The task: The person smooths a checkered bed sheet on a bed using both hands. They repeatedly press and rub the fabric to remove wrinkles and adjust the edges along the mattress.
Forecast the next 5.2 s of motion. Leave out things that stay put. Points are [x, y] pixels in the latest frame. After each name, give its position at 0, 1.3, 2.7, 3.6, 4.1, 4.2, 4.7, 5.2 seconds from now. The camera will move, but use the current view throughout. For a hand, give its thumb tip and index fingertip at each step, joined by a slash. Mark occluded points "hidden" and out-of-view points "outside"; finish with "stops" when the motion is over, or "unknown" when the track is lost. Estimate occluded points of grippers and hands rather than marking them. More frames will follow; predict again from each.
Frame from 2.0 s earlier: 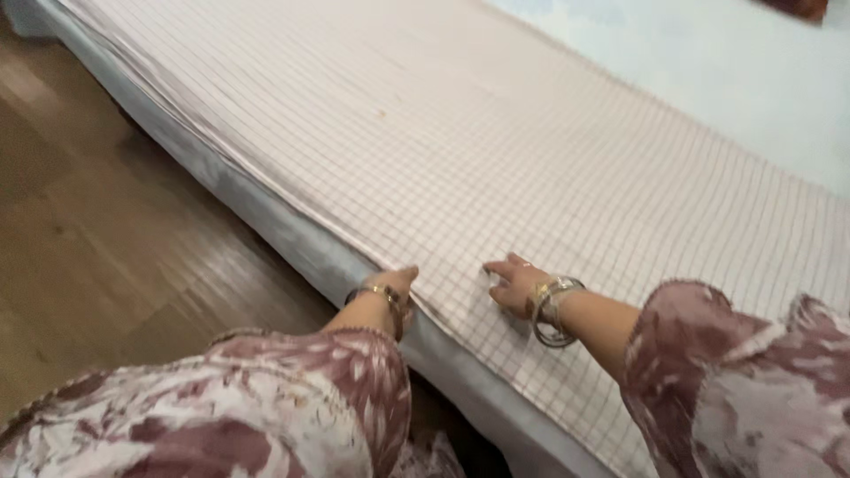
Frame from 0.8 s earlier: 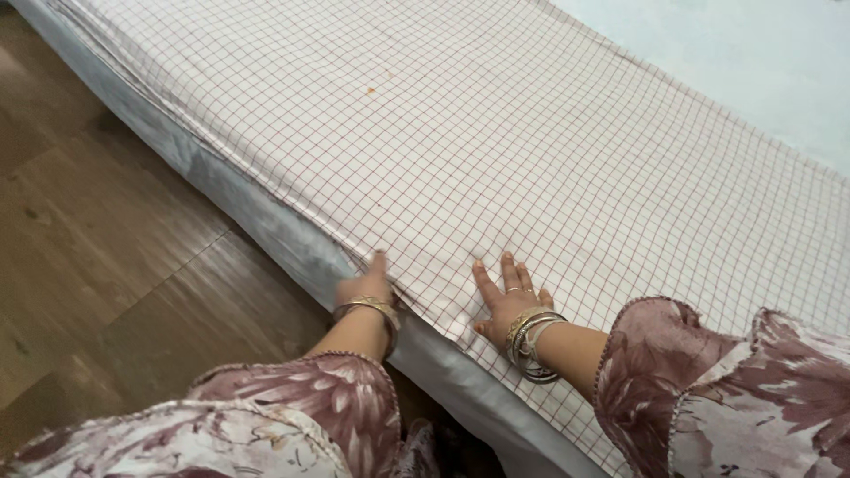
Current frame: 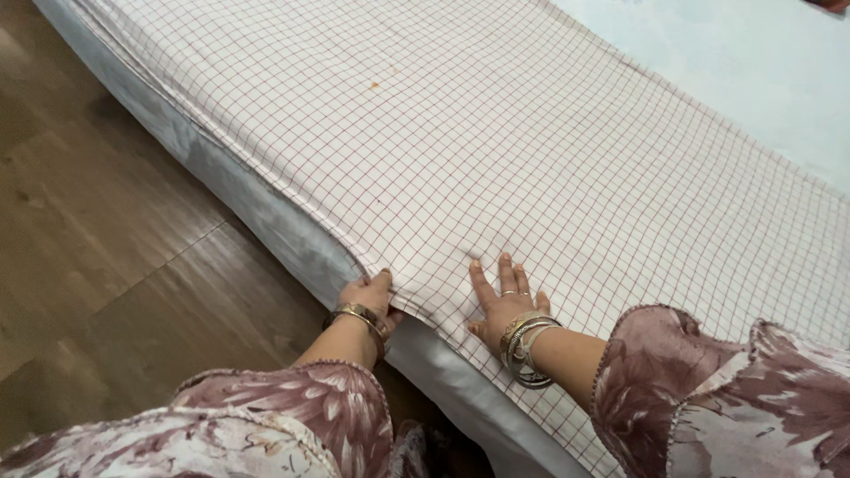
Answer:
white and red checkered bed sheet: [465, 153] [429, 115] [439, 138] [447, 149] [439, 134] [441, 133] [442, 133] [470, 155]
left hand: [389, 265]/[392, 271] [336, 234]/[329, 246] [330, 211]/[321, 211] [311, 227]/[302, 227] [415, 208]/[414, 174] [412, 220]/[414, 181] [326, 204]/[322, 168] [349, 209]/[331, 175]

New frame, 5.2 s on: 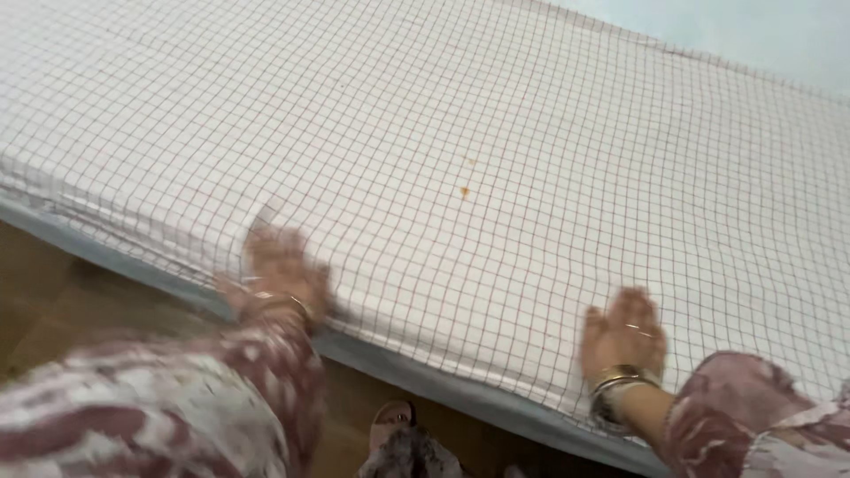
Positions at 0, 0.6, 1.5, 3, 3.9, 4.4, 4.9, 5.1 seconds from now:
white and red checkered bed sheet: [458, 173] [485, 186] [525, 233] [535, 241] [528, 220] [539, 218] [546, 228] [557, 235]
left hand: [335, 273]/[302, 235] [403, 241]/[387, 205] [418, 199]/[384, 162] [505, 222]/[493, 171] [512, 237]/[506, 181] [512, 231]/[505, 176] [514, 218]/[500, 166] [506, 220]/[492, 167]
right hand: [592, 311]/[630, 289] [585, 266]/[614, 242] [683, 290]/[740, 302] [576, 223]/[571, 180] [586, 136]/[584, 103] [591, 161]/[608, 128] [588, 215]/[605, 178] [643, 236]/[663, 203]

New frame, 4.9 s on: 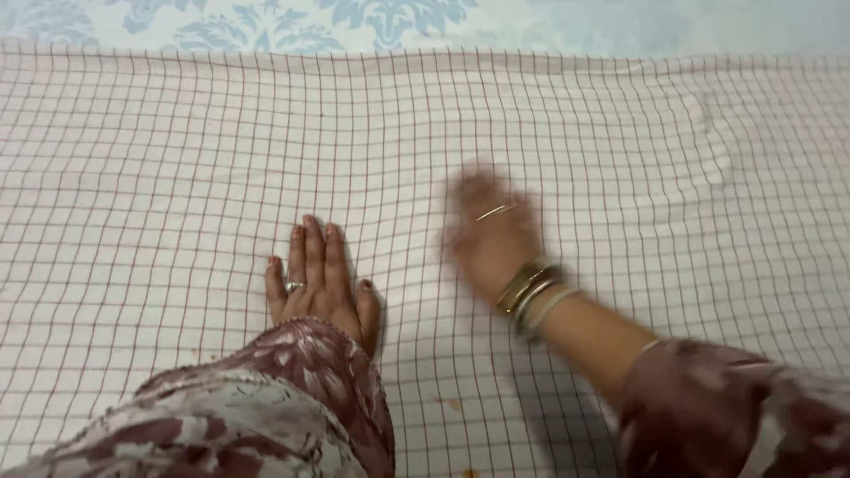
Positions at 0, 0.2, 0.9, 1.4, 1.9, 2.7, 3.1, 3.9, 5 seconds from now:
white and red checkered bed sheet: [412, 272] [424, 278] [443, 218] [401, 231] [400, 227] [435, 190] [429, 254] [359, 260] [296, 268]
left hand: [362, 281]/[326, 224] [355, 285]/[317, 227] [465, 274]/[440, 220] [391, 296]/[359, 250] [443, 347]/[416, 292] [450, 302]/[404, 269] [549, 345]/[516, 294] [451, 282]/[414, 246] [408, 291]/[370, 234]
right hand: [458, 237]/[468, 186] [525, 243]/[535, 197] [499, 312]/[493, 266] [600, 287]/[640, 245] [740, 363]/[777, 332] [823, 313]/outside [593, 359]/[583, 316] [579, 263]/[582, 220] [432, 251]/[406, 212]

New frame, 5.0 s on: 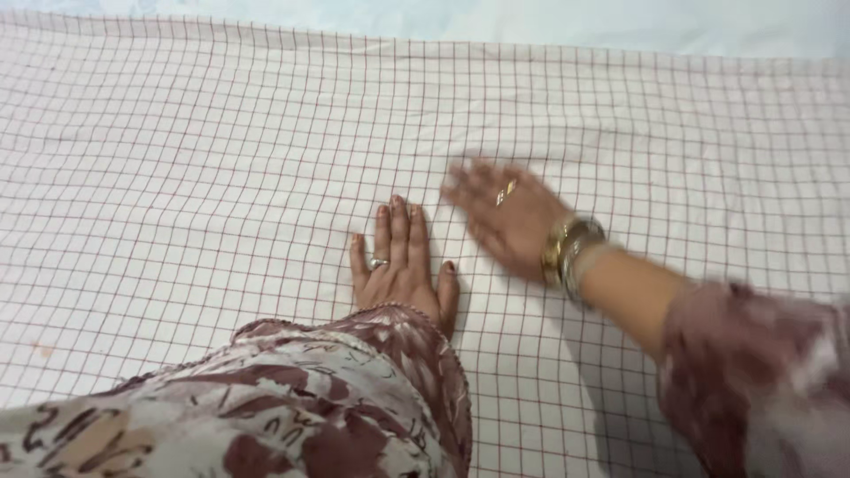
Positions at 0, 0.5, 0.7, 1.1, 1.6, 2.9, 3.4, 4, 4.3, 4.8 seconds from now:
white and red checkered bed sheet: [332, 239] [334, 228] [344, 231] [366, 224] [387, 213] [387, 222] [411, 229] [436, 235] [461, 234] [450, 249]
left hand: [443, 267]/[407, 208] [442, 258]/[407, 198] [457, 278]/[422, 217] [472, 284]/[436, 220] [471, 276]/[434, 211] [452, 269]/[414, 207] [435, 263]/[399, 204] [435, 257]/[397, 199] [419, 242]/[385, 192] [588, 324]/[568, 271]
right hand: [469, 227]/[443, 187] [443, 196]/[428, 153] [448, 183]/[444, 139] [453, 151]/[453, 101] [516, 127]/[530, 75] [634, 88]/[659, 55] [627, 176]/[630, 143] [640, 270]/[642, 228] [773, 228]/[816, 193] [676, 281]/[682, 233]

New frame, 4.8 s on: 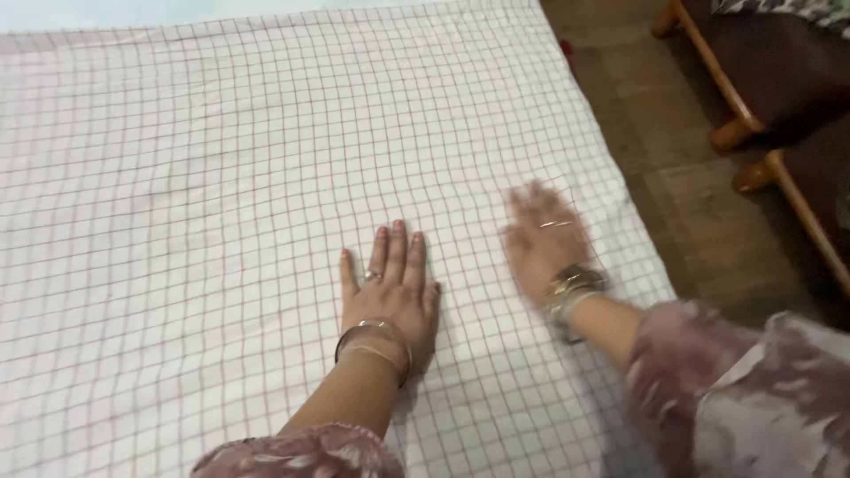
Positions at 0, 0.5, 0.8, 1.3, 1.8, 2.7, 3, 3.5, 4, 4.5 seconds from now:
white and red checkered bed sheet: [292, 226] [259, 217] [254, 206] [251, 199] [272, 189] [244, 205] [237, 210] [199, 196] [205, 194] [184, 195]
left hand: [428, 277]/[412, 232] [415, 299]/[380, 243] [401, 328]/[359, 259] [361, 329]/[329, 259] [359, 265]/[334, 209] [330, 235]/[282, 201] [420, 284]/[406, 237] [352, 275]/[311, 236] [354, 307]/[328, 257] [383, 308]/[355, 254]
right hand: [506, 228]/[509, 186] [544, 256]/[570, 218] [530, 268]/[559, 221] [503, 268]/[535, 220] [493, 219]/[526, 174] [515, 220]/[535, 182] [483, 256]/[490, 212] [508, 211]/[537, 177] [535, 253]/[560, 220] [405, 307]/[398, 250]

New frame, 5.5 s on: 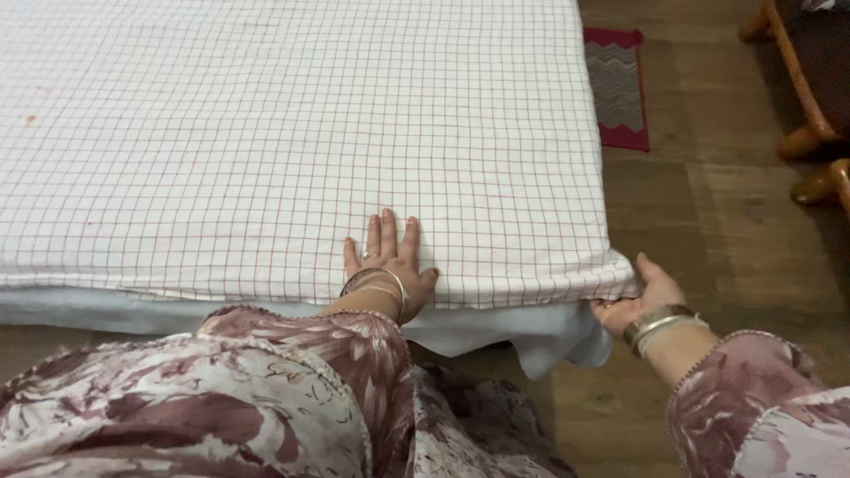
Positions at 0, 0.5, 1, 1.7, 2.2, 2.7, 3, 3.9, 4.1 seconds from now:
white and red checkered bed sheet: [299, 146] [292, 137] [246, 93] [246, 93] [246, 93] [246, 93] [246, 93] [302, 119] [303, 118]
left hand: [434, 274]/[411, 222] [432, 276]/[410, 222] [376, 261]/[358, 202] [82, 119]/[59, 42] outside outside outside [104, 5]/outside outside
right hand: [646, 261]/[613, 264] [632, 232]/[685, 211] [560, 285]/[583, 241] [366, 182]/[380, 144] [285, 63]/[298, 28] [254, 42]/[271, 20] [227, 20]/outside [302, 38]/[324, 20] outside

